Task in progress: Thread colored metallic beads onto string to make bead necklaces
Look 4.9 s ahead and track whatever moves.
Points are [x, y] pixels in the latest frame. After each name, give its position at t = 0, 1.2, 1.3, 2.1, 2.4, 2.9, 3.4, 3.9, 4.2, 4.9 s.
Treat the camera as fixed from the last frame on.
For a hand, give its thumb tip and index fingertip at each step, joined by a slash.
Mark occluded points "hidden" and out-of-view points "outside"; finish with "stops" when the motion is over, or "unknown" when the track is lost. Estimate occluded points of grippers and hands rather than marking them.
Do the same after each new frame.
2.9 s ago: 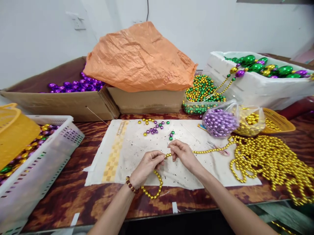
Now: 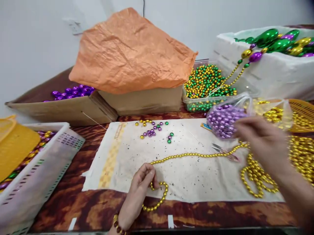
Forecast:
gold bead strand: [166, 189] [127, 209] [132, 197] [144, 195] [145, 196] [146, 192] [149, 195] [149, 198] [150, 198] [146, 196]
left hand: [155, 171]/[157, 175] [123, 178]/[126, 179] [125, 172]/[129, 173] [149, 162]/[152, 165] [151, 163]/[152, 166] [155, 166]/[157, 168] [154, 160]/[157, 159] [154, 161]/[156, 161] [153, 161]/[155, 163] [149, 163]/[152, 166]
right hand: [241, 128]/[234, 124] [155, 139]/[155, 143] [153, 144]/[154, 147] [156, 152]/[155, 155] [166, 149]/[165, 146] [163, 163]/[164, 170] [159, 157]/[154, 155] [158, 163]/[152, 163] [157, 163]/[155, 163] [155, 158]/[155, 162]

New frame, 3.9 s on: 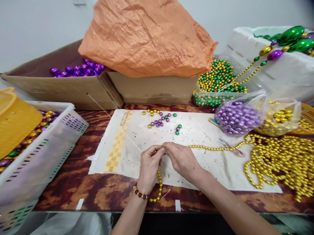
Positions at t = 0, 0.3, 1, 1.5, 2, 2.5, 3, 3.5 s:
left hand: [165, 148]/[166, 149] [164, 149]/[165, 151] [161, 150]/[163, 153] [160, 151]/[160, 155] [159, 151]/[160, 154] [162, 152]/[166, 152] [160, 149]/[161, 152] [164, 153]/[166, 156]
right hand: [169, 151]/[162, 150] [167, 151]/[164, 151] [166, 146]/[166, 149] [162, 147]/[159, 151] [164, 152]/[159, 151] [165, 148]/[164, 150] [163, 150]/[163, 150] [172, 138]/[171, 141]

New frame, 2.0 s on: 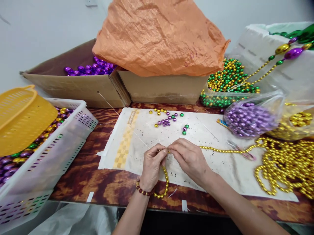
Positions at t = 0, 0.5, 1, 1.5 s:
left hand: [167, 149]/[168, 152] [170, 151]/[174, 151] [168, 148]/[169, 151] [173, 151]/[175, 155]
right hand: [173, 150]/[167, 149] [173, 147]/[172, 149] [171, 149]/[171, 148] [180, 137]/[180, 140]

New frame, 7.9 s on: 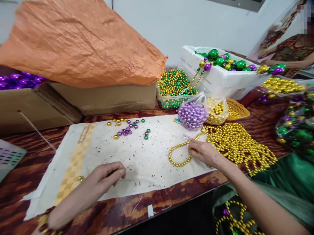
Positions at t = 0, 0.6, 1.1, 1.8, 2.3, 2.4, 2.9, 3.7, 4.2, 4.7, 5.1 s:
gold bead strand: [81, 179] [83, 169] [80, 178] [55, 166] [38, 175] stops
long heaped gold bead string: [235, 144] [243, 145] stops
pink thread snips: [189, 138] [189, 138] [189, 138] [189, 138] [189, 138] [189, 138] [189, 136] [190, 132] [192, 132] [183, 140] [178, 140]
left hand: [127, 171]/[124, 181] [121, 178]/[123, 187] [136, 175]/[136, 185] [35, 186]/[40, 185] [107, 161]/[110, 148] [152, 146]/[153, 130] [150, 137]/[150, 141] [135, 137]/[134, 137] [134, 135]/[134, 135] [134, 137]/[136, 137] [132, 140]/[135, 140]
right hand: [190, 150]/[191, 154] [186, 142]/[185, 145] [141, 177]/[137, 172] unknown

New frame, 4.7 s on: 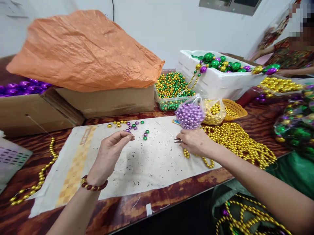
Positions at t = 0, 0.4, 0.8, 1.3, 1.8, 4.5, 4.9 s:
pink thread snips: [179, 140] [175, 140] [139, 149] [129, 147] [173, 127] hidden [175, 132]
long thin needle: hidden hidden hidden hidden hidden [161, 136] [115, 198]
left hand: [132, 137]/[133, 138] [130, 140]/[132, 140] [121, 143]/[123, 140] [121, 144]/[124, 142] [80, 163]/[83, 162] outside/[110, 226] [114, 206]/[117, 189]
right hand: [182, 143]/[181, 140] [177, 142]/[175, 142] [137, 154]/[134, 149] [130, 151]/[125, 150] [171, 130]/[170, 127] [161, 139]/[159, 139] [121, 191]/[120, 193]

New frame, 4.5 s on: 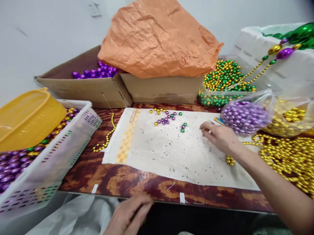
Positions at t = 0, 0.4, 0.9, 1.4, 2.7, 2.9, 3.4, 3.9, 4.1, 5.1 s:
long thin needle: [202, 130] [159, 172] [153, 164] [148, 157] [163, 163] [164, 163] [161, 164] [161, 162] [161, 163] [161, 166]
left hand: [151, 205]/[155, 192] [158, 178]/[160, 166] [129, 175]/[132, 170] [138, 165]/[143, 160] [160, 164]/[163, 161] [162, 165]/[164, 164] [158, 164]/[160, 167] [157, 168]/[160, 164] [158, 168]/[161, 165] [160, 171]/[163, 166]
right hand: [202, 133]/[199, 132] [164, 168]/[162, 170] [150, 152]/[151, 154] [153, 150]/[153, 154] [167, 160]/[166, 163] [166, 161]/[165, 165] [166, 166]/[164, 171] [166, 167]/[165, 172] stops

